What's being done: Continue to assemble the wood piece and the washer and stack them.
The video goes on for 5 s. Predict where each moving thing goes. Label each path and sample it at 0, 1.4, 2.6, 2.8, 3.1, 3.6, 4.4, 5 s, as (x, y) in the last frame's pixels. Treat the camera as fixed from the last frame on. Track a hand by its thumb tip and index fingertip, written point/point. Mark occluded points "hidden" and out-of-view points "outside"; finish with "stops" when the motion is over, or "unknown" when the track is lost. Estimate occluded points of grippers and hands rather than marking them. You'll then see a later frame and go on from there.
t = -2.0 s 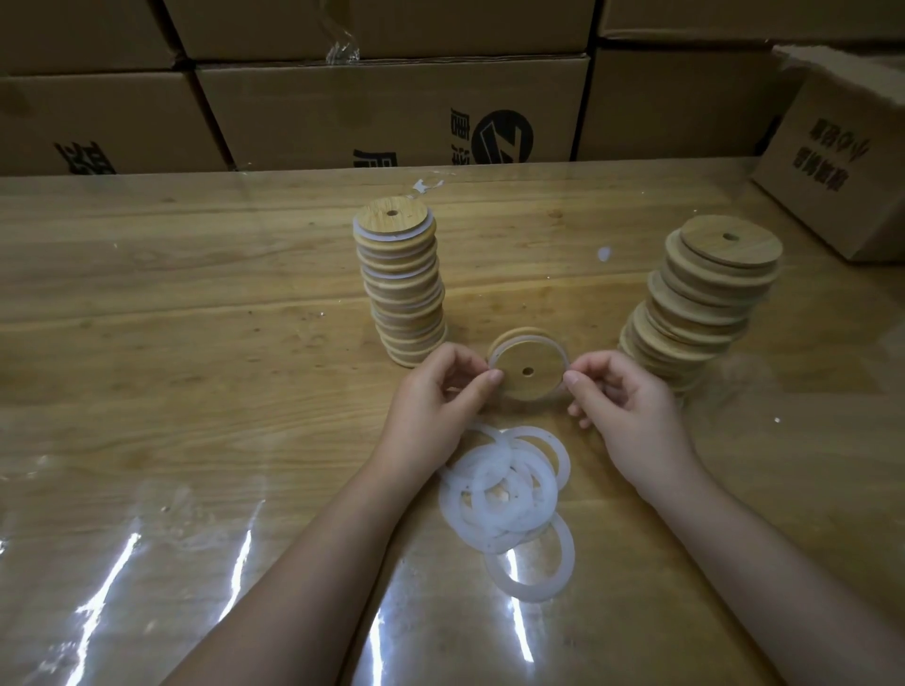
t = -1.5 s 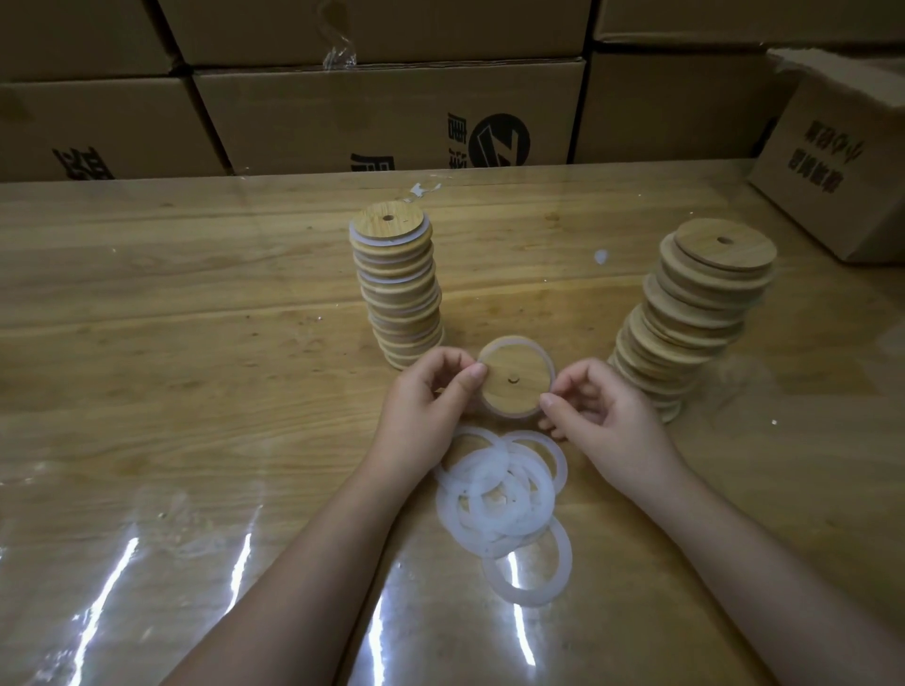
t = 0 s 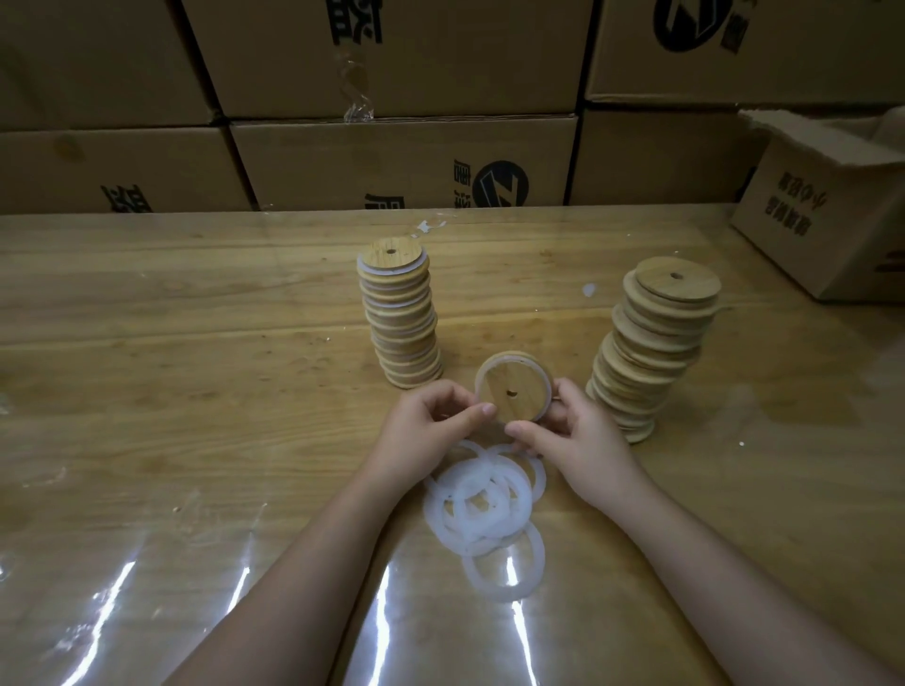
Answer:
round wooden lid with white washer: (512, 390) (387, 241) stops
round wooden lid: (676, 279) (676, 279) (676, 279) (678, 275) (574, 245) (452, 363) (504, 402) (506, 406)
white silicone washer ring: (455, 470) (455, 470) hidden hidden (476, 450) (513, 416) stops
left hand: (492, 408)/(484, 414) (361, 236)/(358, 252) (676, 255)/(616, 281) (664, 255)/(631, 279) (545, 237)/(541, 266) (434, 369)/(425, 360) (491, 408)/(480, 406) (490, 402)/(483, 394)
right hand: (506, 429)/(516, 400) (509, 420)/(512, 422) (502, 452)/(486, 438) (489, 478)/(469, 448) (486, 469)/(488, 460) (505, 435)/(508, 421) (523, 406)/(531, 406) (531, 401)/(535, 401)

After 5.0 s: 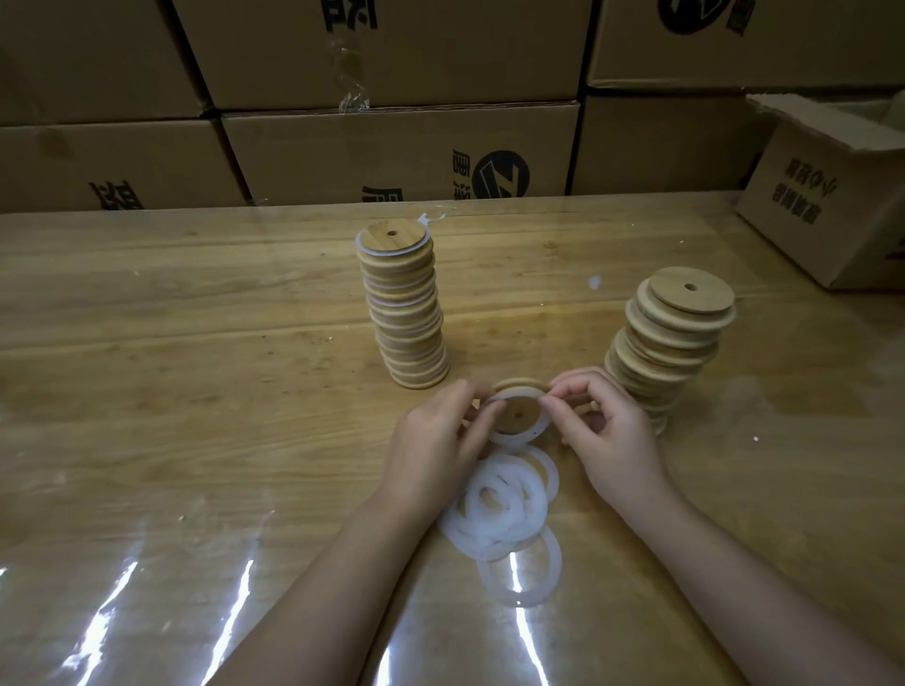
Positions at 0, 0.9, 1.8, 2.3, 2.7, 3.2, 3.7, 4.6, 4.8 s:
round wooden lid: (518, 407) (514, 405) (509, 411) (504, 409) (504, 409) (505, 408) (498, 416) (507, 411) (507, 409)
white silicone washer ring: (518, 416) (514, 411) (510, 417) (504, 415) (504, 413) (505, 411) (500, 423) (510, 416) (510, 414)
left hand: (501, 403)/(493, 394) (483, 392)/(485, 395) (508, 403)/(512, 380) (494, 400)/(498, 377) (491, 398)/(496, 375) (491, 395)/(493, 372) (512, 408)/(514, 381) (497, 403)/(502, 380) (496, 401)/(501, 379)
right hand: (542, 400)/(547, 401) (547, 400)/(550, 400) (538, 411)/(538, 399) (538, 411)/(537, 407) (539, 412)/(539, 409) (538, 421)/(540, 415) (533, 420)/(532, 418) (544, 410)/(544, 405) (542, 413)/(541, 408)

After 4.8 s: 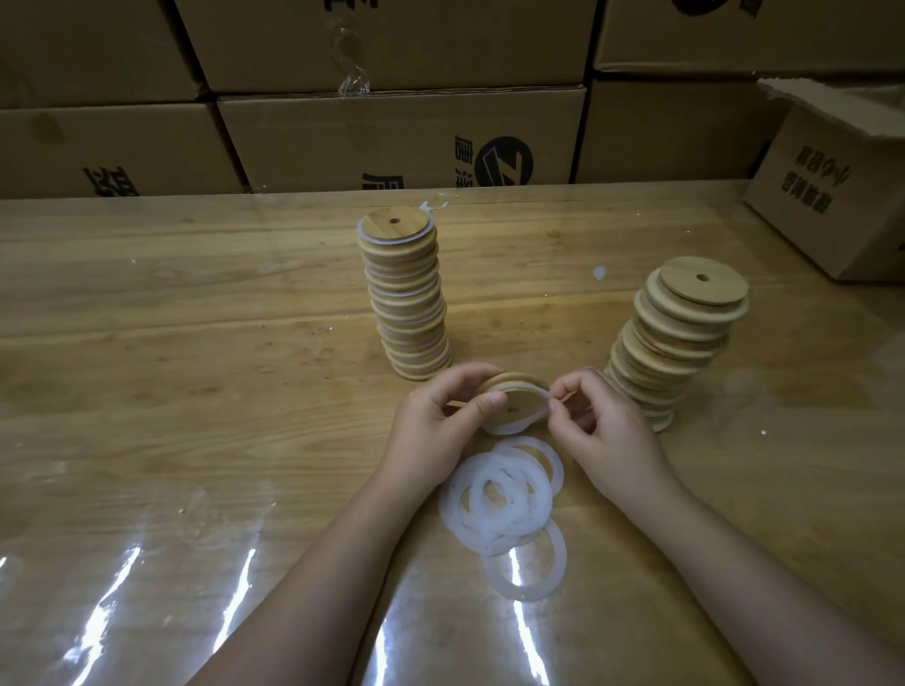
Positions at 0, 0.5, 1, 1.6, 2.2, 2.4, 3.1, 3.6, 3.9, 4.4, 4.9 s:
left hand: (500, 394)/(506, 371) (509, 402)/(510, 371) (510, 401)/(513, 373) (507, 409)/(505, 381) (506, 396)/(509, 365) (503, 399)/(507, 367) (516, 406)/(515, 377) (510, 403)/(509, 378) (500, 392)/(500, 373) (507, 404)/(506, 381) (507, 399)/(509, 375)

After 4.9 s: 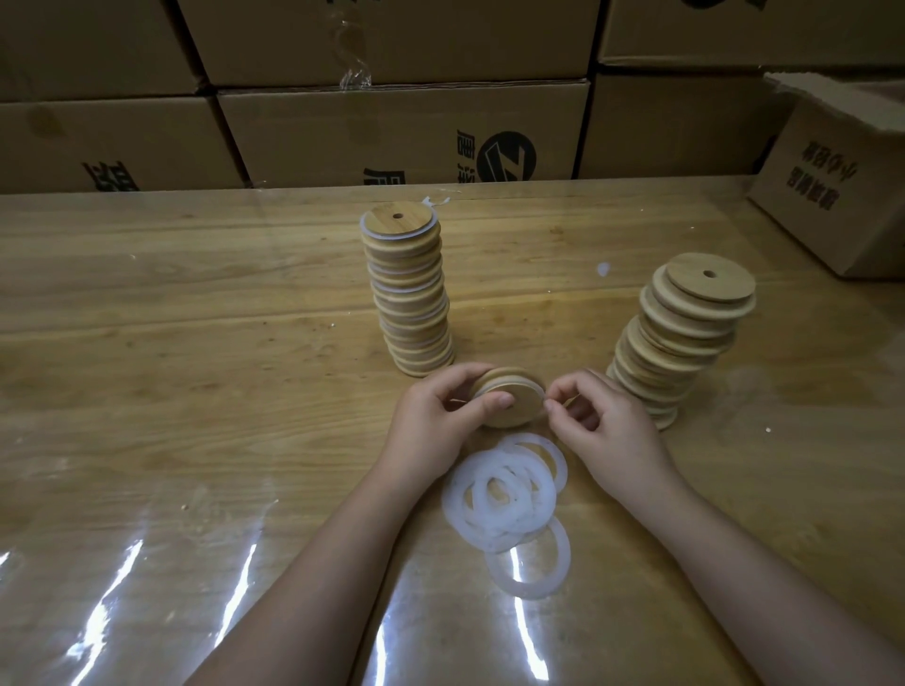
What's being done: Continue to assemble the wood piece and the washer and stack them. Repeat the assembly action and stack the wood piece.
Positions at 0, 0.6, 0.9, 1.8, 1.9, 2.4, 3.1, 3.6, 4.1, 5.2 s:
round wooden lid: (508, 397) (510, 392) (509, 384) (493, 371) (477, 338) (389, 170) (394, 200) stops
white silicone washer ring: (509, 402) (510, 392) (509, 385) (494, 371) (478, 338) (389, 172) (395, 203) stops
round wooden lid: (710, 277) (710, 277) (710, 277) (710, 277) (710, 277) (710, 277) (710, 277) (710, 277) (710, 277) (551, 298)
left hand: (511, 395)/(513, 372) (493, 394)/(492, 362) (491, 385)/(487, 357) (480, 382)/(478, 357) (464, 352)/(463, 328) (392, 178)/(367, 154) (399, 214)/(373, 187) (498, 199)/(500, 188) (668, 250)/(636, 289) (544, 295)/(533, 310)
right hand: (545, 407)/(546, 407) (546, 409)/(544, 411) (541, 406)/(540, 398) (552, 389)/(542, 382) (556, 387)/(545, 381) (550, 390)/(539, 395) (544, 395)/(535, 402) (541, 394)/(535, 408) (542, 398)/(543, 416) (535, 406)/(532, 416)

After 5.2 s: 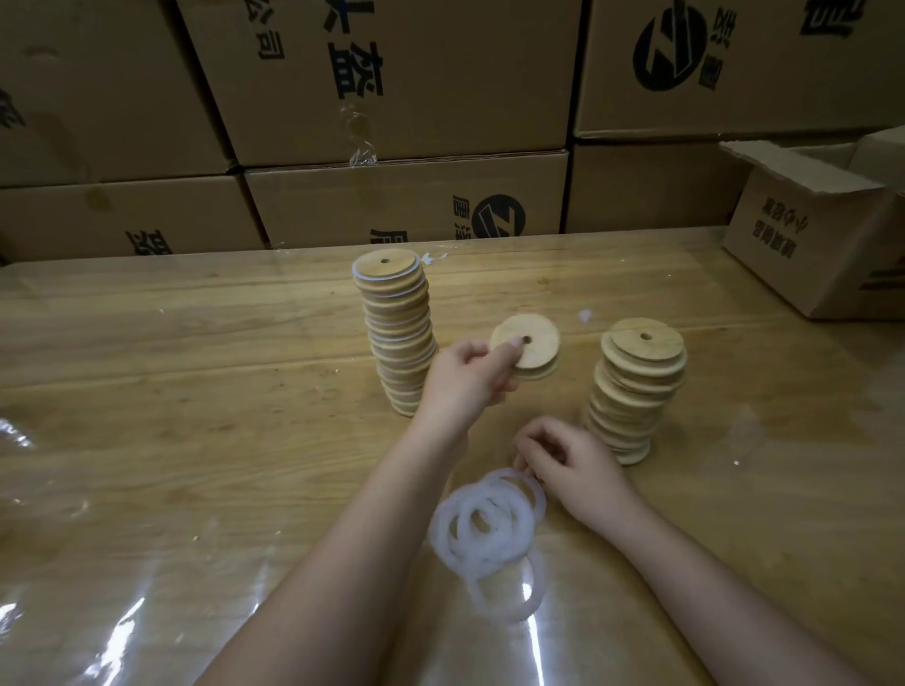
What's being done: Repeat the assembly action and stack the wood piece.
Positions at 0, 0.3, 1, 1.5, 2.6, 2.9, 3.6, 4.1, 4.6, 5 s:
round wooden lid: (525, 344) (454, 405) (475, 411) (484, 416) (502, 428) stops
white silicone washer ring: hidden (493, 509) (499, 490) (490, 458) (505, 435) stops
left hand: (517, 341)/(511, 354) (449, 409)/(438, 409) (467, 415)/(459, 399) (474, 428)/(468, 404) (491, 439)/(488, 419) (482, 428)/(478, 428) (466, 418)/(466, 424) stops
right hand: (516, 442)/(512, 451) (484, 500)/(481, 469) (505, 466)/(505, 466) (517, 442)/(512, 440) (530, 424)/(531, 424) (530, 425)/(531, 425) (527, 429)/(529, 433) (529, 425)/(530, 429) (529, 427)/(530, 432) (529, 431)/(530, 436)

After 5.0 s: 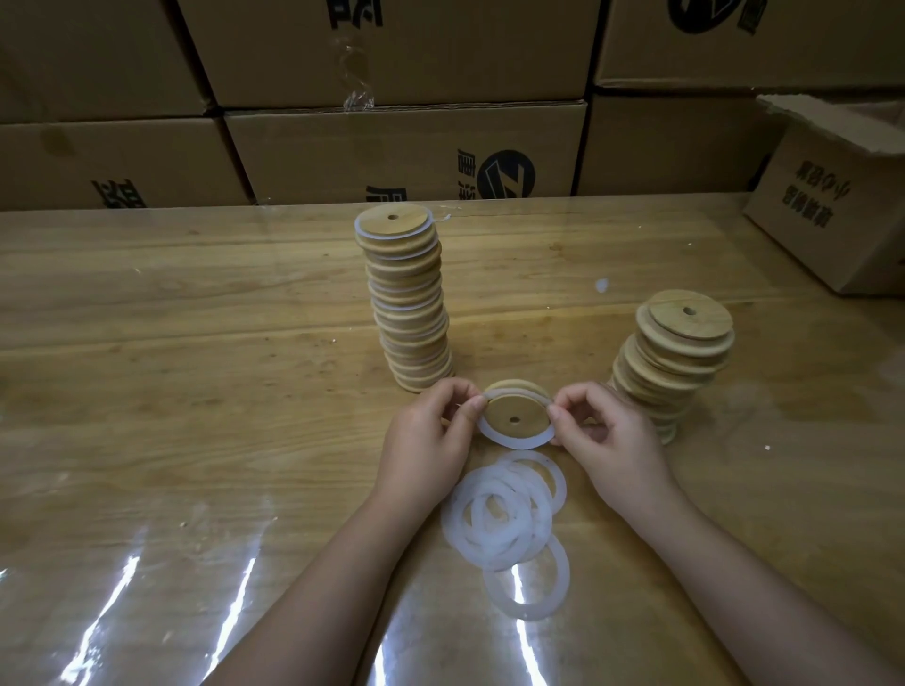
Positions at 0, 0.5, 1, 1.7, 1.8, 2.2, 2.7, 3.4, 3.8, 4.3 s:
left hand: (481, 396)/(484, 406) (488, 402)/(490, 399) (490, 402)/(495, 399) (487, 399)/(491, 398) (493, 402)/(495, 390) (511, 417)/(511, 390) (500, 404)/(505, 384) (508, 416)/(503, 395) stops
right hand: (548, 412)/(551, 418) (543, 416)/(545, 421) (538, 425)/(539, 426) (533, 436)/(539, 434) (533, 435)/(542, 432) (541, 421)/(542, 415) (545, 414)/(542, 413) (546, 419)/(546, 412) (550, 416)/(549, 416) (553, 418)/(554, 418)

